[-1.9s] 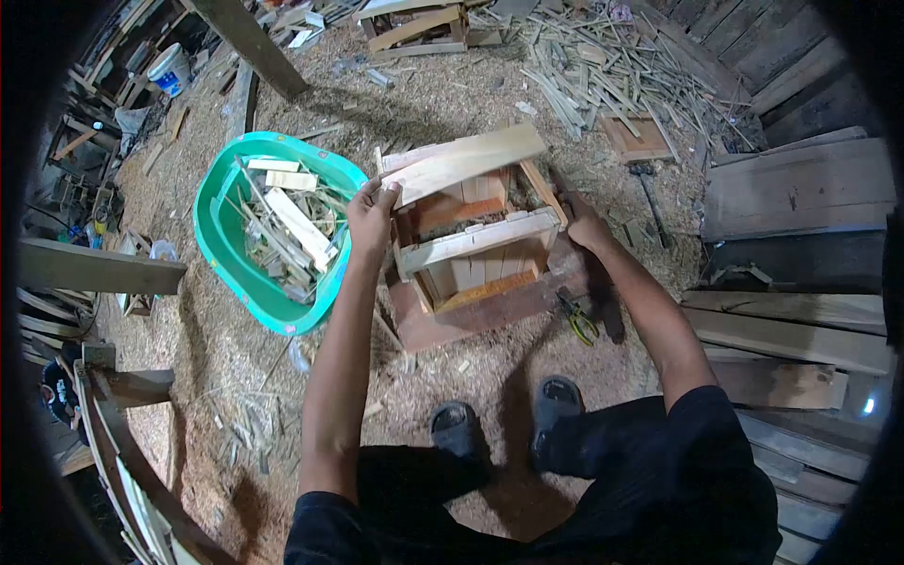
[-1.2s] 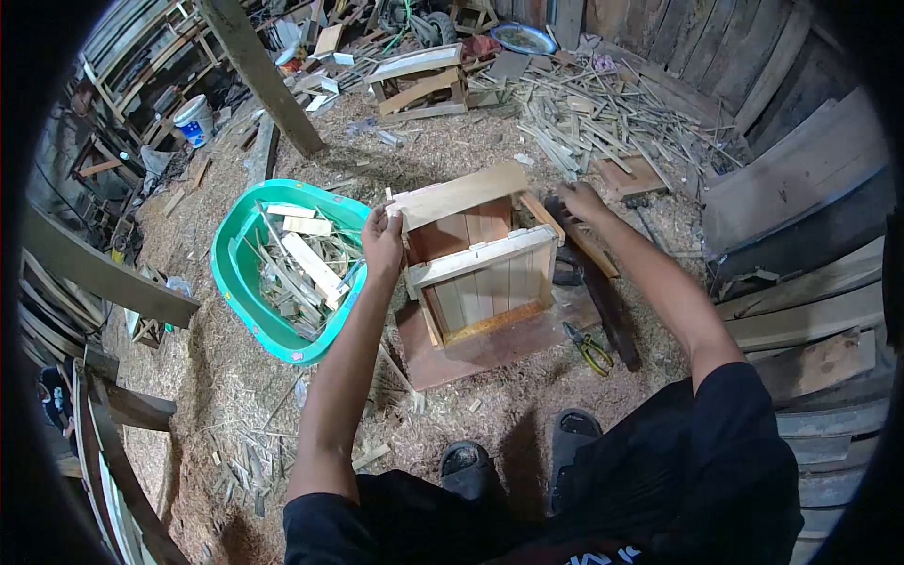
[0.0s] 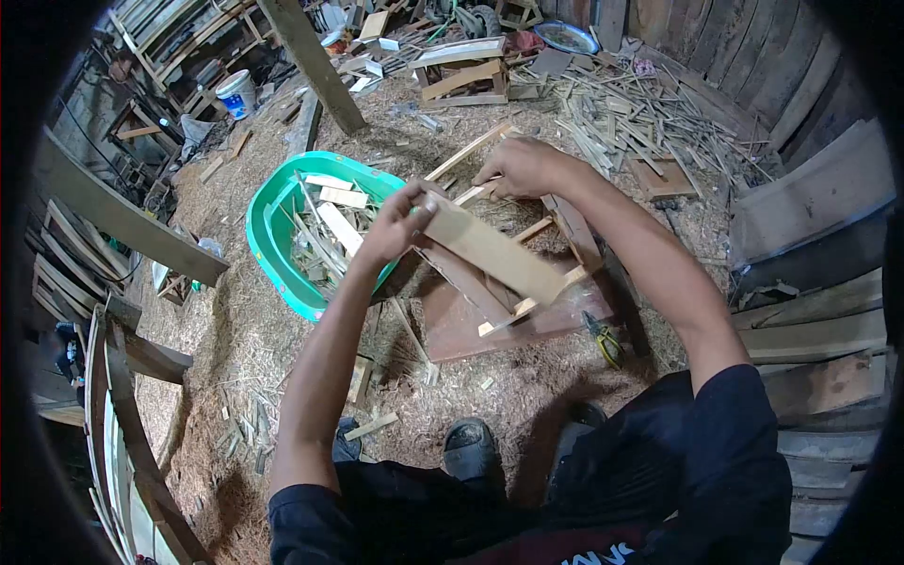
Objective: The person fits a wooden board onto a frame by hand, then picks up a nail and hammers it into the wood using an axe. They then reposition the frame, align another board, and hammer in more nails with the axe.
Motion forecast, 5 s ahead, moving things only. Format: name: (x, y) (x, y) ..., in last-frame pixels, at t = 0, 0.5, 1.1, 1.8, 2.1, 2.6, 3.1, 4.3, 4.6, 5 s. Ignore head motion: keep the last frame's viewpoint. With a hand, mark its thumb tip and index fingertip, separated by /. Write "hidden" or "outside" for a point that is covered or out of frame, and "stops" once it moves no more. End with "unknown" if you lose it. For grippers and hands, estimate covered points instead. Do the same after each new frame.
pale wooden board: (492, 249) (491, 234) (512, 187) (493, 239) (499, 218) (524, 257) stops
slatted wooden frame: (506, 237) (505, 234) (523, 207) (517, 259) stops
left hand: (435, 202)/(441, 197) (451, 196)/(452, 181) (454, 152)/(454, 141) (439, 229)/(442, 223) (430, 215)/(435, 209) (441, 247)/(439, 240) (461, 293)/(452, 252) (458, 291)/(452, 254) (455, 292)/(453, 253) (458, 292)/(462, 239)
right hand: (500, 197)/(479, 183) (564, 203)/(599, 167) (580, 219)/(576, 220) (576, 191)/(580, 201) (546, 204)/(544, 180) (570, 274)/(566, 236) (566, 277)/(561, 241) (604, 276)/(589, 240) (604, 273)/(590, 239) (596, 268)/(586, 232)

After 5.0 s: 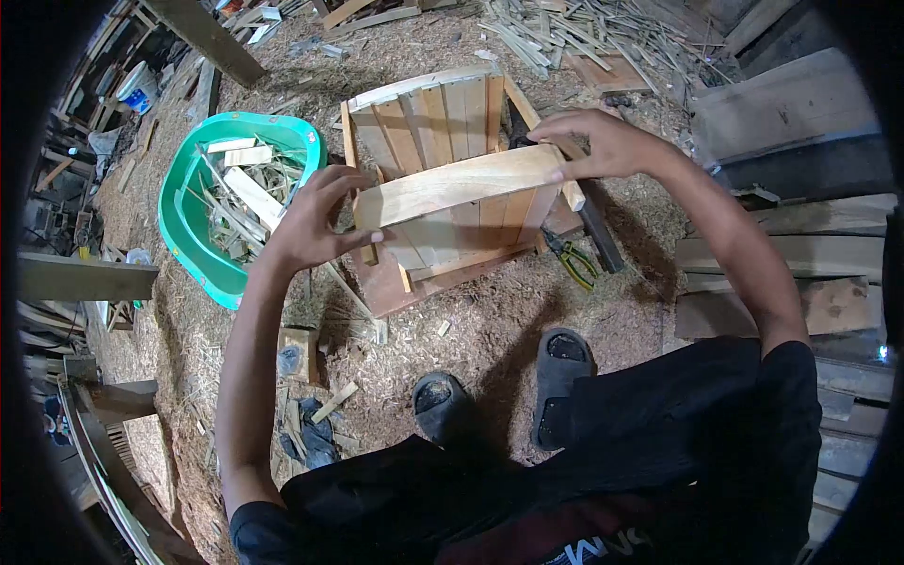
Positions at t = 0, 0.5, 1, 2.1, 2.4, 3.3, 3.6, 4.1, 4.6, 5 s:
left hand: (374, 239)/(367, 170) (380, 214)/(379, 202) (370, 247)/(379, 201) (382, 248)/(377, 182) (377, 252)/(379, 188) (355, 195)/(346, 179) (386, 224)/(374, 180) (382, 238)/(379, 186) (385, 248)/(372, 169) (374, 239)/(362, 191)
right hand: (553, 178)/(532, 133) (546, 201)/(521, 170) (541, 191)/(522, 146) (552, 206)/(528, 151) (549, 205)/(528, 155) (542, 186)/(530, 131) (547, 198)/(527, 144) (553, 197)/(526, 143) (563, 202)/(541, 150) (555, 196)/(535, 149)

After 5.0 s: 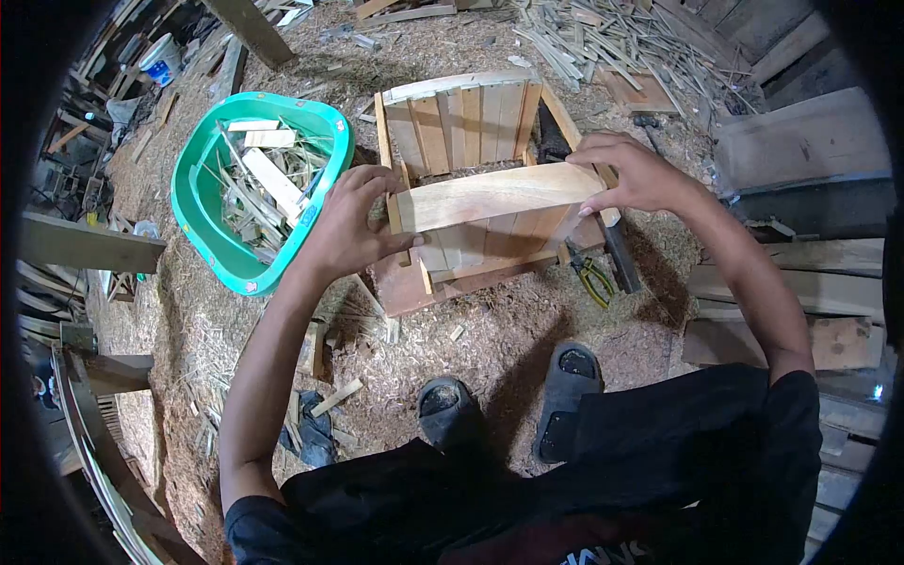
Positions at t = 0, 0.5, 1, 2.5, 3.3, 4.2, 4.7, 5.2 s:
left hand: (403, 238)/(396, 187) (407, 239)/(395, 190) (408, 239)/(395, 189) (418, 248)/(401, 189) (408, 204)/(402, 193) (427, 237)/(421, 177) (431, 238)/(421, 183) (421, 247)/(413, 193)

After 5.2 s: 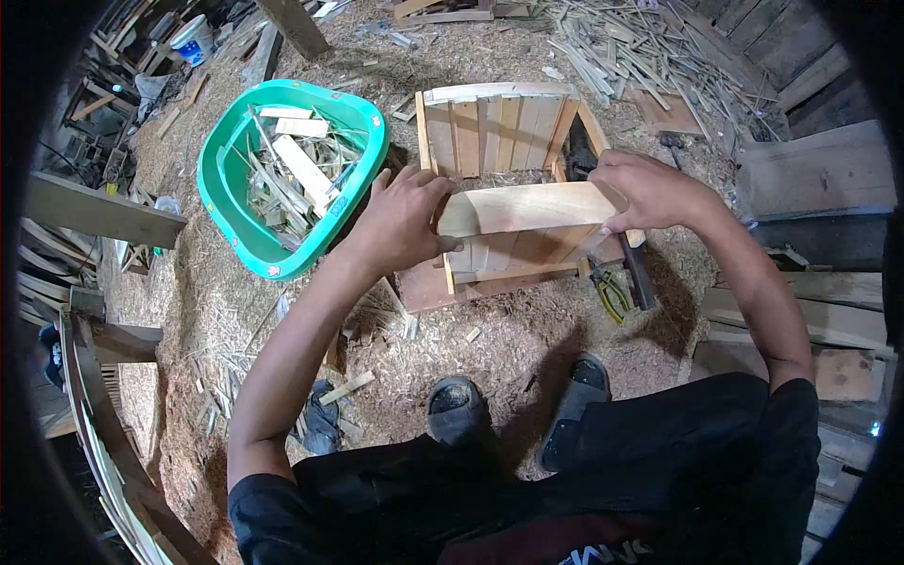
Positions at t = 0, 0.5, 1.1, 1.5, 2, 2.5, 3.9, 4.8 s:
left hand: (452, 246)/(450, 193) (451, 245)/(445, 198) (451, 246)/(438, 208) (449, 249)/(446, 202) (450, 250)/(446, 201) (451, 248)/(444, 202) (451, 252)/(452, 198) (449, 244)/(447, 182)
right hand: (615, 229)/(597, 184) (618, 231)/(601, 189) (614, 235)/(595, 186) (612, 237)/(603, 190) (612, 239)/(598, 187) (611, 239)/(599, 188) (617, 236)/(601, 190) (606, 231)/(591, 163)

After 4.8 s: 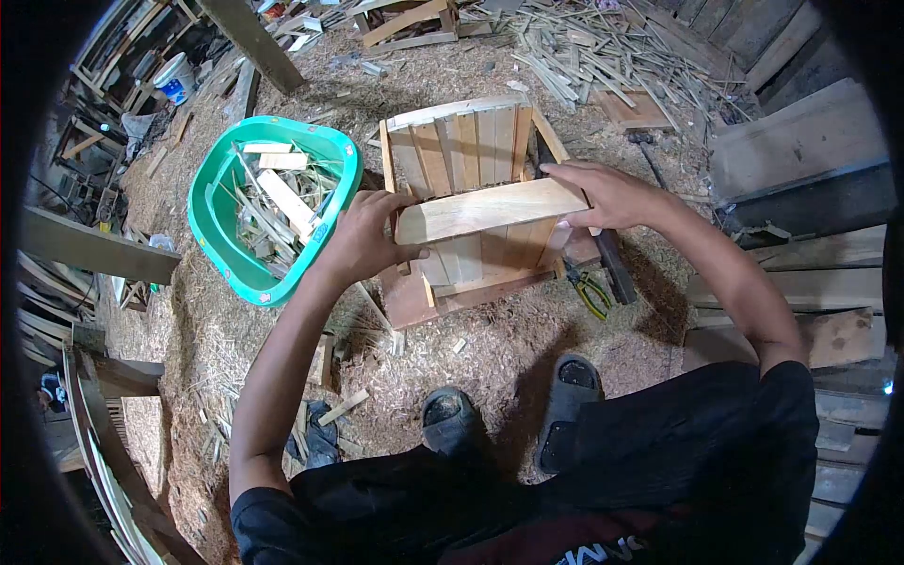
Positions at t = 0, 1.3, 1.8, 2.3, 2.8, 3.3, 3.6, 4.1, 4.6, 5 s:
pale wooden board: (492, 208) (486, 205) (448, 207) stops
slatted wooden frame: (477, 201) (478, 203) (444, 199) stops
left hand: (417, 256)/(411, 200) (403, 210)/(412, 205) (362, 218)/(373, 212) (411, 188)/(397, 155) (618, 247)/(614, 236) (565, 280)/(566, 268) (467, 304)/(465, 298) (311, 376)/(306, 369) (306, 378)/(296, 369) (303, 380)/(294, 372)
right hand: (565, 228)/(545, 166) (561, 179)/(554, 189) (518, 173)/(513, 185) (544, 163)/(530, 177) (639, 230)/(640, 227) (589, 267)/(589, 260) (511, 301)/(508, 297) (327, 360)/(329, 353) (309, 356)/(300, 355) (298, 360)/(295, 355)

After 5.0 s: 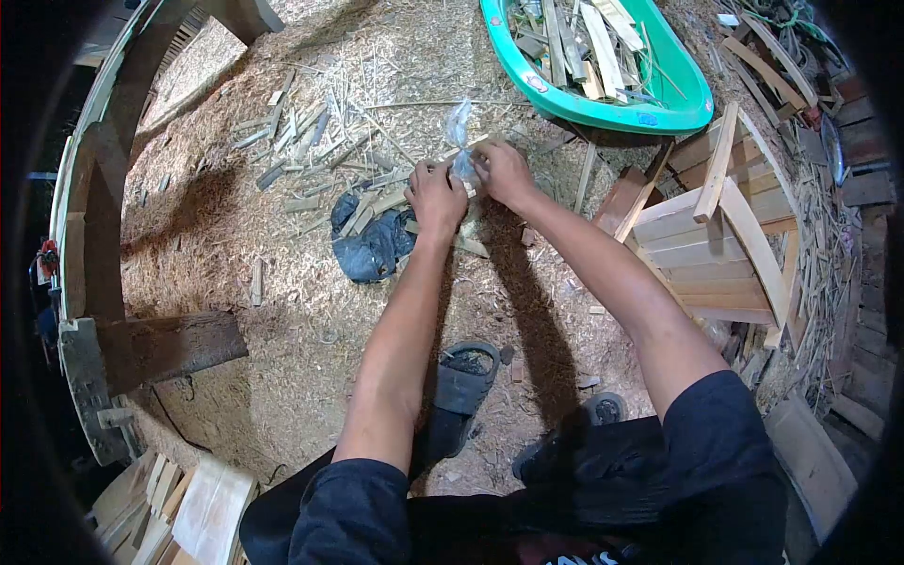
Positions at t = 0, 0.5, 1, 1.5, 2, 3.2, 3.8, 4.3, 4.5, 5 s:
axe with dark wooden handle: (728, 370) (728, 370) (728, 370) (728, 370) (732, 368) (840, 390) (818, 383) (805, 367) stops
small metal nail: hidden hidden (813, 241) (820, 331) (728, 378) (822, 371) (795, 298) (788, 315) stops
left hand: (454, 178)/(450, 161) (496, 104)/(498, 85) (809, 243)/(809, 232) (821, 334)/(817, 325) (733, 376)/(727, 376) (826, 371)/(820, 374) (800, 300)/(795, 296) (791, 317)/(784, 311) stops
right hand: (476, 159)/(476, 152) (555, 97)/(551, 87) (828, 255)/(828, 237) (834, 336)/(829, 326) (723, 357)/(734, 358) (834, 370)/(839, 361) (825, 355)/(822, 346) (797, 351)/(800, 341) stops

